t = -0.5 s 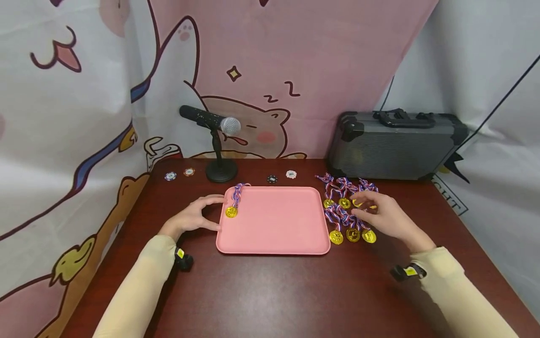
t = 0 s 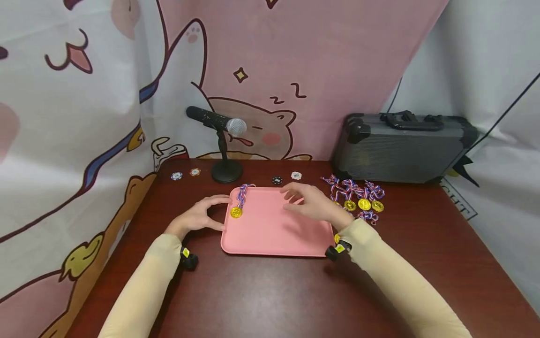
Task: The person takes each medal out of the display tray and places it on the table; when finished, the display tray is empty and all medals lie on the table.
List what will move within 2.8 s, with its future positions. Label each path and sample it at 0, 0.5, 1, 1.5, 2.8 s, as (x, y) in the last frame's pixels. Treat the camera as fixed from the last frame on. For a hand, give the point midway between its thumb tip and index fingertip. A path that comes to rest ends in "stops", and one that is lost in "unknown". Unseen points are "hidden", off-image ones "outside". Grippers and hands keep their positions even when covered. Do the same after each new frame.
gold medal with striped ribbon: (236, 212) (236, 212) (235, 212) (247, 207) (378, 195)
right hand: (288, 200) (250, 208) (239, 213) (250, 209) (385, 192)

